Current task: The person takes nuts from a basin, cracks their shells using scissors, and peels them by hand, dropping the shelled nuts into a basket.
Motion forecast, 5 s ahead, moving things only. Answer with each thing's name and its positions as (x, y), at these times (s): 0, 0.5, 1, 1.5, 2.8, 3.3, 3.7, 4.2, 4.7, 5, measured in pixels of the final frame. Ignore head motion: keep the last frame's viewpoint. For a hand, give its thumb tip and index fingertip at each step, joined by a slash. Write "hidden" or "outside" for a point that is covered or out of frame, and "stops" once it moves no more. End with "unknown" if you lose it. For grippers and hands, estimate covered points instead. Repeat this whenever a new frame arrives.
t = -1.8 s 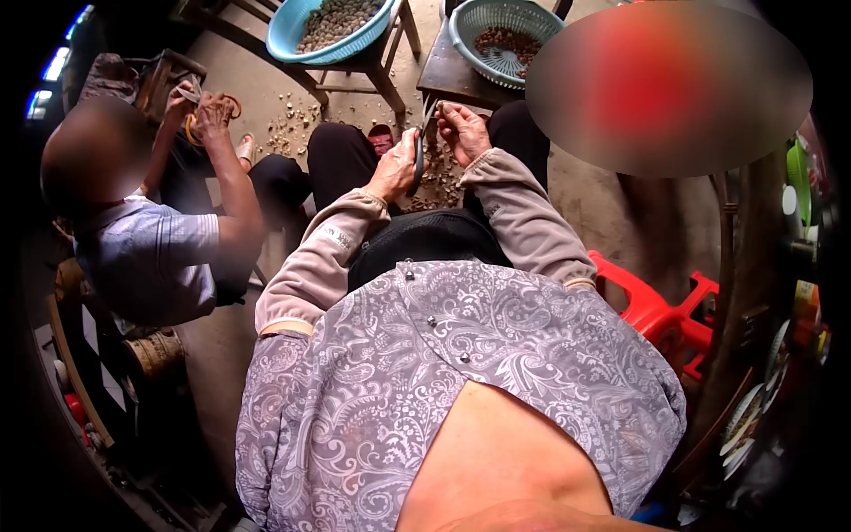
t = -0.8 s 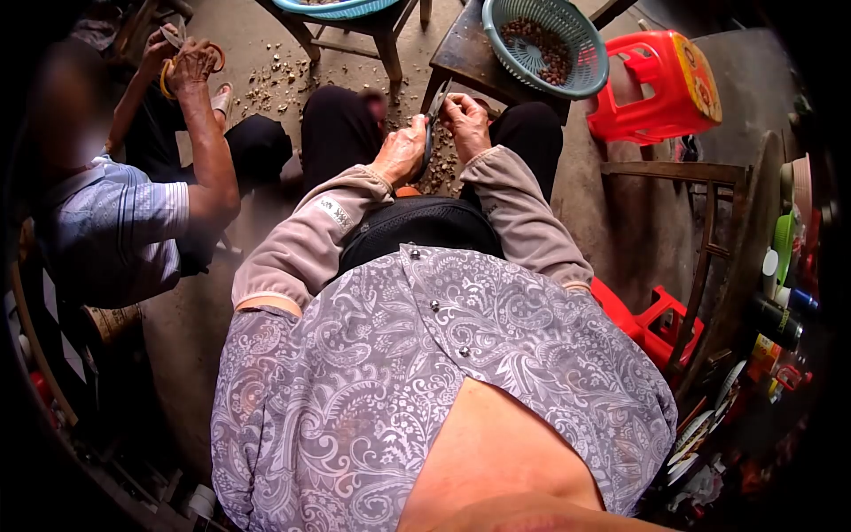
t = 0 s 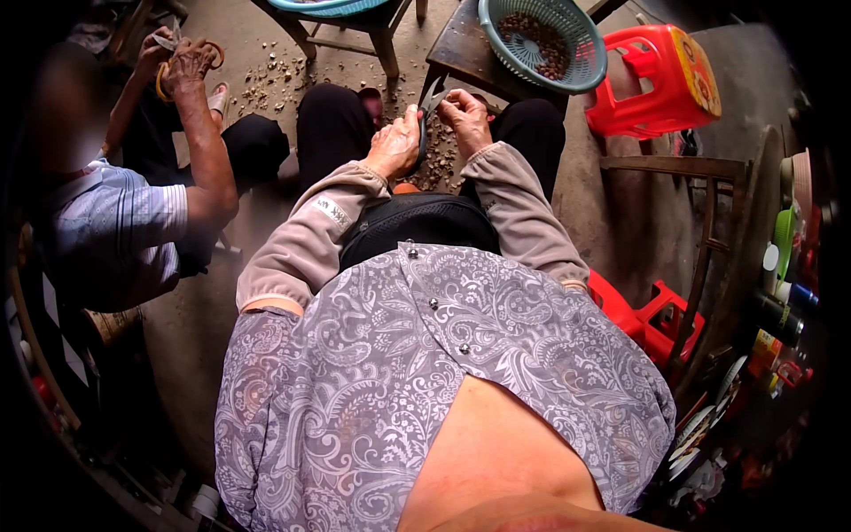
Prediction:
black-handled scissors: (423, 117) (423, 124) (416, 111) (468, 46) (464, 54) stops
small brown nut: (439, 98) (442, 103) (450, 92) (477, 82) (444, 90) (446, 93) (444, 95) (439, 99) (440, 97) (431, 96)
left hand: (414, 130)/(410, 108) (417, 130)/(413, 123) (432, 122)/(420, 109) (473, 52)/(466, 39) (438, 85)/(441, 87) (442, 92)/(442, 94) (439, 96)/(436, 94) (435, 99)/(430, 94) (433, 94)/(435, 95) (422, 88)/(424, 90)
right hand: (440, 101)/(441, 102) (442, 105)/(442, 104) (457, 95)/(454, 93) (486, 86)/(483, 82) (451, 90)/(451, 90) (446, 93)/(450, 94) (443, 95)/(447, 97) (441, 99)/(442, 102) (448, 95)/(443, 98) (447, 96)/(440, 99)

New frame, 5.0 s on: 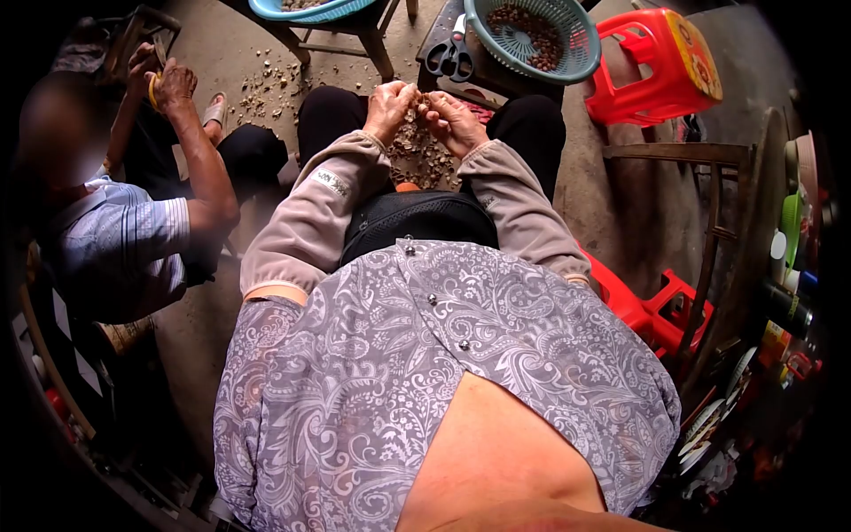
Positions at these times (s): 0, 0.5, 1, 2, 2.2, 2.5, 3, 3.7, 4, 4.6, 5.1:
small brown nut: (420, 96) (432, 98) (433, 96) (430, 93) (432, 96) (430, 100) (429, 102) (425, 98) (432, 92) (417, 93) outside
left hand: (410, 88)/(414, 90) (429, 95)/(428, 97) (426, 94)/(427, 96) (425, 89)/(431, 95) (431, 93)/(430, 101) (428, 93)/(429, 102) (412, 102)/(423, 96) (419, 87)/(435, 104) (426, 90)/(436, 102) (408, 89)/(417, 91) outside
right hand: (436, 95)/(430, 98) (437, 97)/(431, 102) (440, 95)/(439, 98) (438, 96)/(439, 98) (438, 95)/(438, 98) (434, 98)/(436, 101) (441, 92)/(437, 96) (424, 112)/(435, 105) (436, 94)/(442, 92) (441, 98)/(441, 100) (461, 89)/(450, 83)

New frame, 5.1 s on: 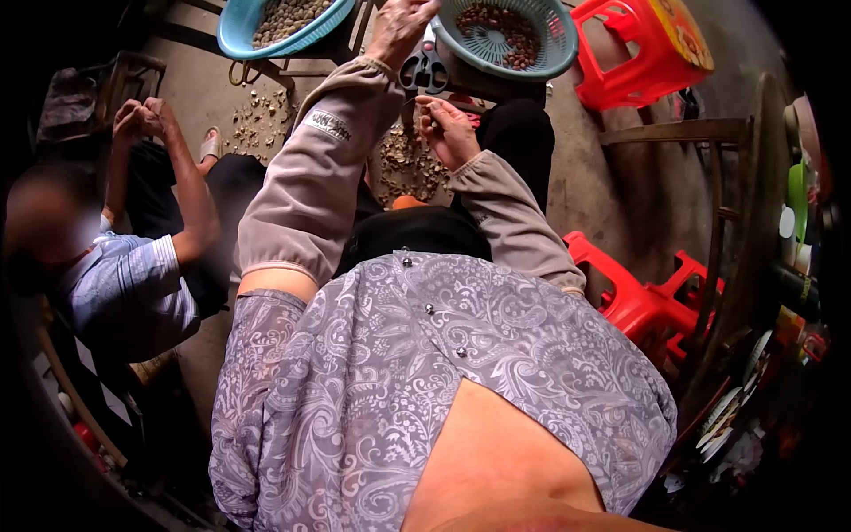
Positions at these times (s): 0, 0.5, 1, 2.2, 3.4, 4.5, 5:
black-handled scissors: (425, 64) (429, 59) (387, 138) (379, 129) (421, 65) stops
small brown nut: (423, 102) (445, 92) (430, 96) (418, 107) (410, 117) stops
left hand: (437, 4)/outside (438, 76)/(426, 45) (396, 156)/(391, 148) (392, 141)/(382, 129) (409, 124)/(401, 122) (409, 128)/(406, 128) (408, 120)/(404, 121)
right hand: (434, 102)/(421, 98) (452, 92)/(449, 91) (438, 94)/(433, 92) (427, 106)/(424, 101) (415, 117)/(415, 117) stops

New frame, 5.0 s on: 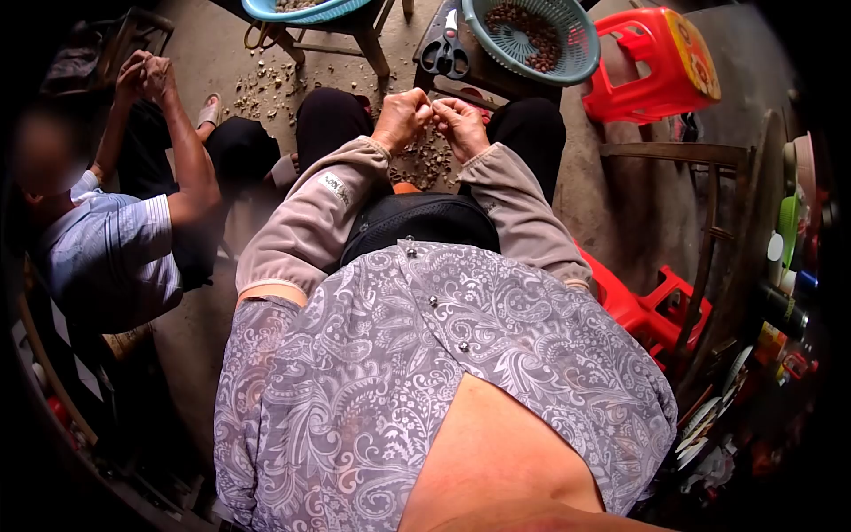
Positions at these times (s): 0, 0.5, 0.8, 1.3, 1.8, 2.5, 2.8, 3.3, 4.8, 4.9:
small brown nut: (432, 105) (438, 101) (440, 97) (462, 95) (527, 134) (490, 195) (496, 203) (500, 203) (494, 156) (492, 149)
left hand: (430, 104)/(426, 104) (421, 94)/(433, 107) (419, 92)/(428, 99) (386, 95)/(391, 89) (439, 185)/(442, 183) (453, 156)/(460, 157) (469, 161)/(467, 162) (471, 169)/(466, 169) (492, 167)/(492, 162) (488, 160)/(488, 159)
right hand: (436, 103)/(434, 103) (440, 100)/(440, 99) (449, 95)/(448, 95) (474, 88)/(472, 88) (537, 129)/(533, 128) (495, 184)/(493, 190) (499, 194)/(496, 200) (503, 195)/(501, 200) (499, 158)/(499, 157) (493, 150)/(496, 151)

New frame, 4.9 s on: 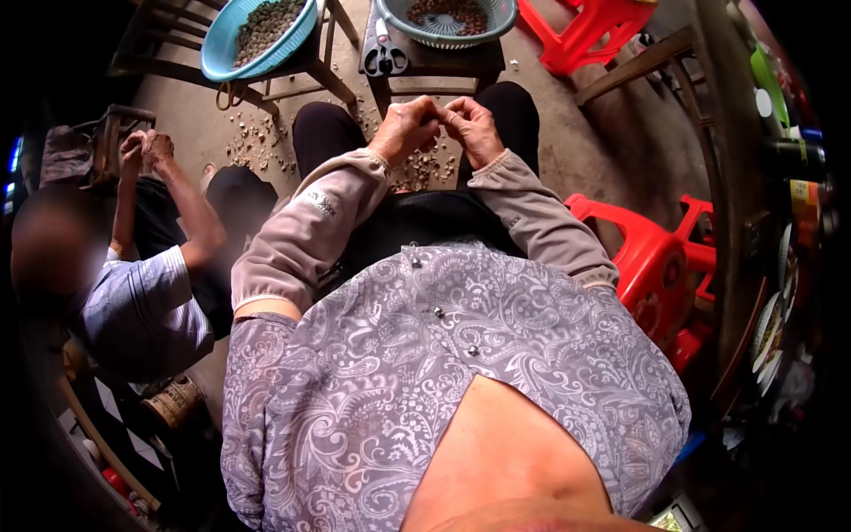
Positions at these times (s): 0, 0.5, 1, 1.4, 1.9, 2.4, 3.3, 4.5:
small brown nut: (439, 112) (421, 105) (420, 108) (420, 110) (419, 109) (420, 110) (415, 115) hidden
left hand: (438, 121)/(438, 121) (416, 102)/(418, 104) (420, 110)/(416, 110) (421, 114)/(414, 111) (408, 112)/(411, 116) (418, 110)/(417, 112) (415, 116)/(411, 118) (391, 47)/(399, 45)
right hand: (440, 112)/(445, 113) (427, 103)/(428, 102) (425, 107)/(425, 102) (424, 111)/(426, 112) (424, 105)/(422, 104) (426, 108)/(426, 107) (422, 116)/(421, 115) (431, 121)/(424, 116)

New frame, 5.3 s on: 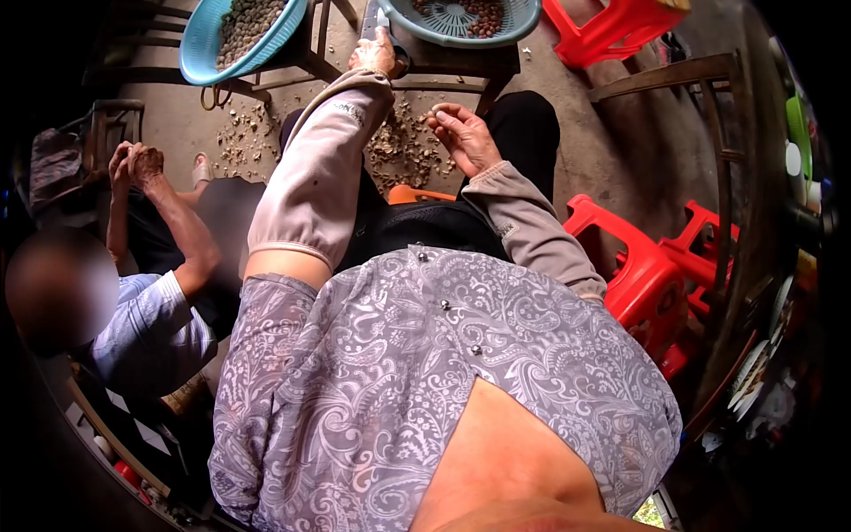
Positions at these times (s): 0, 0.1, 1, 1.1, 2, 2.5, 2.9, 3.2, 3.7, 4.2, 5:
black-handled scissors: (383, 44) (383, 44) (410, 147) (410, 148) (404, 149) (399, 147) (383, 139) (374, 61) (396, 47) (387, 53) (387, 53)
left hand: (401, 59)/(381, 32) (396, 59)/(373, 36) (404, 154)/(403, 138) (404, 159)/(403, 139) (403, 167)/(401, 136) (396, 161)/(396, 130) (400, 149)/(397, 143) (383, 76)/(356, 68) (402, 43)/(400, 41) (420, 133)/(417, 129) (418, 123)/(420, 126)
right hand: (442, 113)/(438, 107) (446, 112)/(442, 109) (436, 122)/(433, 121) (436, 122)/(434, 122) (430, 116)/(425, 115) (426, 118)/(425, 116) (431, 114)/(427, 111) (434, 113)/(429, 110) (445, 109)/(438, 110) (429, 121)/(429, 123) (433, 122)/(432, 120)

